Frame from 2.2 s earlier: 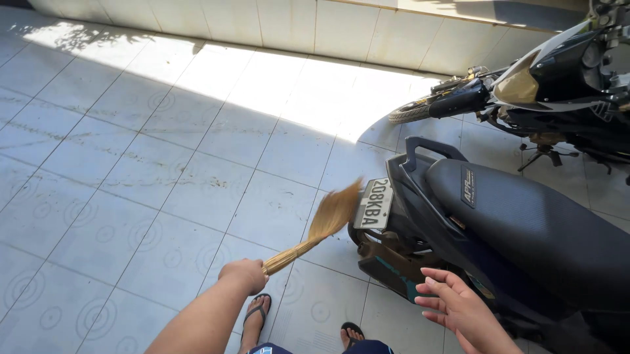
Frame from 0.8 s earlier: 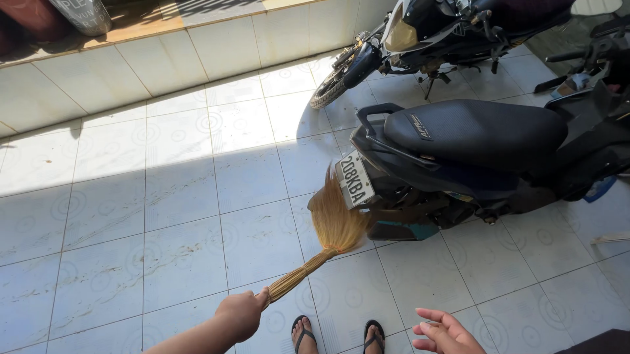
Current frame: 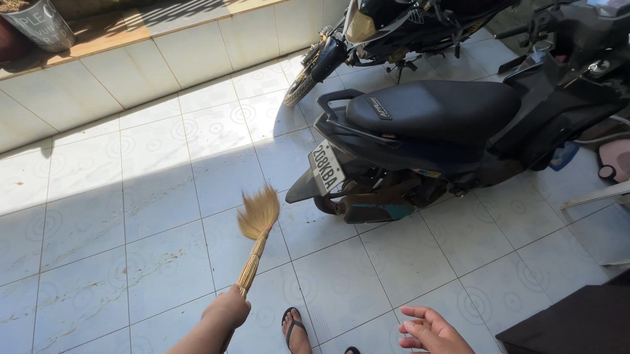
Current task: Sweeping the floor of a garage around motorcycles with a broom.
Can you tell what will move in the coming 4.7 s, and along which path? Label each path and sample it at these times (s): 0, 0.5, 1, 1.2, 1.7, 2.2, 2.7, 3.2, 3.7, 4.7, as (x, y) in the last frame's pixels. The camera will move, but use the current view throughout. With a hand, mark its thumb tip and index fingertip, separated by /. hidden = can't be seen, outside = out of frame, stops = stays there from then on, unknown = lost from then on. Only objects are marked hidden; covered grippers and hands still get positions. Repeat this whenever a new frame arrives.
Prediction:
straw hand broom: (256, 251) (275, 255) (282, 236) (258, 189) (263, 203) (277, 166) (266, 168) (253, 121) (219, 61) (275, 47)
left hand: (243, 302)/(236, 293) (278, 299)/(268, 292) (285, 281)/(272, 271) (265, 261)/(243, 244) (221, 248)/(226, 242) (226, 207)/(245, 183) (179, 183)/(209, 170) (165, 115)/(189, 97) (155, 69)/(169, 60) (221, 26)/(237, 32)
right hand: (409, 319)/(406, 313) outside outside outside (378, 311)/(375, 307) (290, 246)/(292, 248) (360, 190)/(354, 194) (374, 162)/(368, 167) (338, 105)/(336, 111) (317, 110)/(346, 116)

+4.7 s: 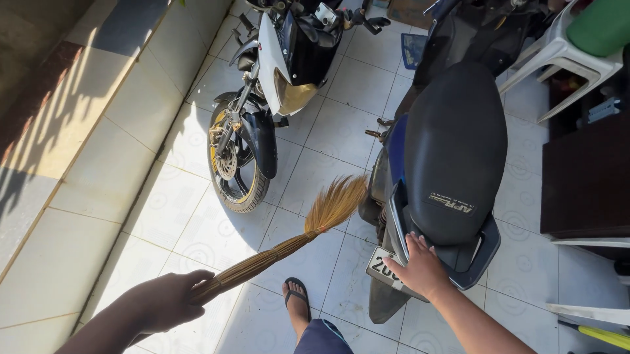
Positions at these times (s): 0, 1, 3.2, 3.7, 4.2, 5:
straw hand broom: (285, 249) (331, 186) (320, 208) (281, 216) (261, 258) outside
left hand: (201, 311)/(212, 277) (272, 175)/(296, 170) (282, 192)/(284, 192) (257, 205)/(256, 202) (245, 251)/(241, 249) outside
right hand: (387, 260)/(411, 234) (319, 241)/(351, 241) unknown

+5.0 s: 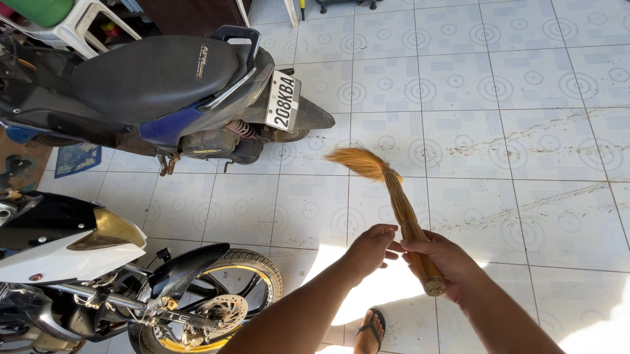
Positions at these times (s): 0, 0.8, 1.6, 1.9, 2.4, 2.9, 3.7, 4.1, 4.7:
straw hand broom: (396, 197) (421, 179) (417, 194) (441, 183) (461, 85) (494, 45) outside outside outside
left hand: (391, 231)/(398, 230) (115, 206)/(158, 179) (100, 200)/(157, 165) (113, 161)/(173, 131) (125, 83)/(172, 59) (211, 29)/(245, 11) outside/(604, 233) outside outside
right hand: (406, 242)/(407, 237) (442, 227)/(445, 232) (446, 231)/(444, 234) (464, 227)/(460, 226) (483, 127)/(475, 131) (526, 63)/(507, 76) outside outside outside

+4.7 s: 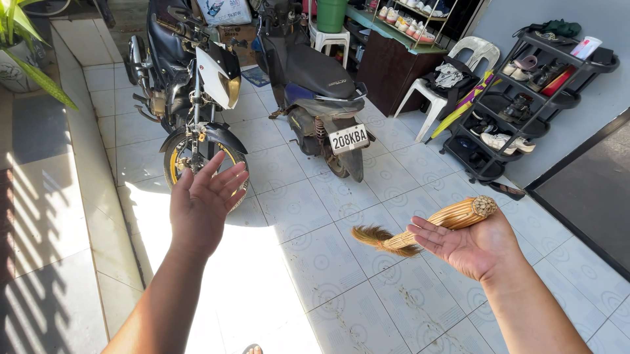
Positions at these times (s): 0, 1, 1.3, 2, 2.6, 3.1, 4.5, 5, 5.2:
straw hand broom: (415, 233) (410, 234) (405, 234) (340, 189) (303, 152) (318, 178) (296, 138) (298, 125) (295, 114)
left hand: (187, 169)/(225, 154) (172, 171)/(213, 155) (180, 169)/(219, 153) (125, 117)/(165, 114) (102, 84)/(141, 88) (164, 57)/(191, 63) (221, 35)/(237, 48) stops
right hand: (469, 200)/(433, 218) (465, 201)/(428, 217) (459, 203)/(423, 221) (372, 156)/(353, 178) (326, 146)/(324, 154) (327, 169)/(325, 177) (278, 150)/(290, 157) (278, 139)/(291, 143) (276, 136)/(292, 137)

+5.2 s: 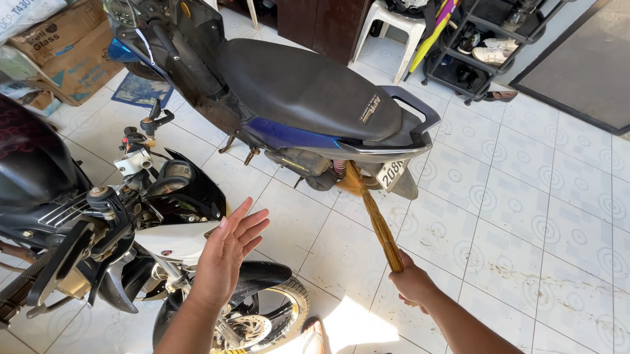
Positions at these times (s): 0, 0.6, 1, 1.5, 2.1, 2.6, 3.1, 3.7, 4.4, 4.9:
straw hand broom: (372, 208) (377, 212) (336, 215) (328, 195) (324, 191) (360, 220) (400, 228) (393, 241) (319, 202) (360, 239)
left hand: (225, 216)/(251, 200) (249, 206)/(278, 192) (254, 203)/(284, 188) (182, 258)/(216, 234) (199, 235)/(234, 215) (250, 202)/(280, 190) (259, 201)/(293, 191) (262, 188)/(299, 176) (218, 216)/(258, 198) (212, 222)/(251, 206)
right hand: (393, 278)/(397, 251) (408, 281)/(407, 248) (382, 276)/(379, 245) (340, 228)/(337, 231) (361, 242)/(360, 236) (387, 286)/(389, 261) (403, 280)/(413, 267) (409, 296)/(417, 280) (349, 272)/(354, 246) (369, 282)/(374, 269)

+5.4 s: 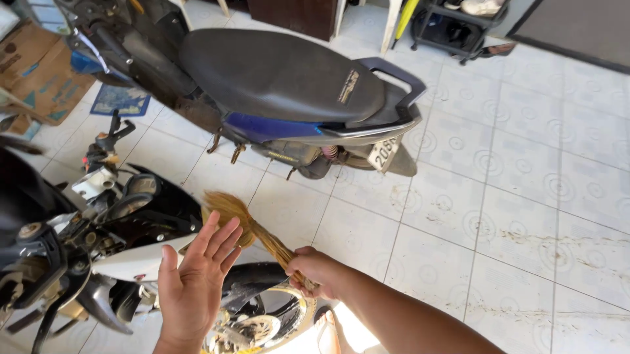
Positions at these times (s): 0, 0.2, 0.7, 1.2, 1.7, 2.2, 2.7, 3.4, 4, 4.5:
straw hand broom: (261, 234) (278, 239) (355, 245) (366, 283) (467, 286) (347, 285) (276, 215) (229, 197) (330, 200) (266, 186)
left hand: (162, 245)/(217, 212) (154, 271)/(206, 238) (202, 245)/(246, 224) (225, 234)/(270, 215) (320, 261)/(337, 248) (390, 315)/(385, 325) (271, 240)/(277, 244) (235, 214)/(231, 220) (290, 225)/(292, 219) (256, 223)/(244, 221)
right hand: (288, 272)/(290, 258) (288, 270)/(290, 266) (360, 292)/(369, 283) (380, 319)/(382, 322) (457, 334)/(470, 329) outside (474, 238)/(462, 240) (488, 228)/(479, 238) (495, 209)/(485, 214) (522, 234)/(507, 236)

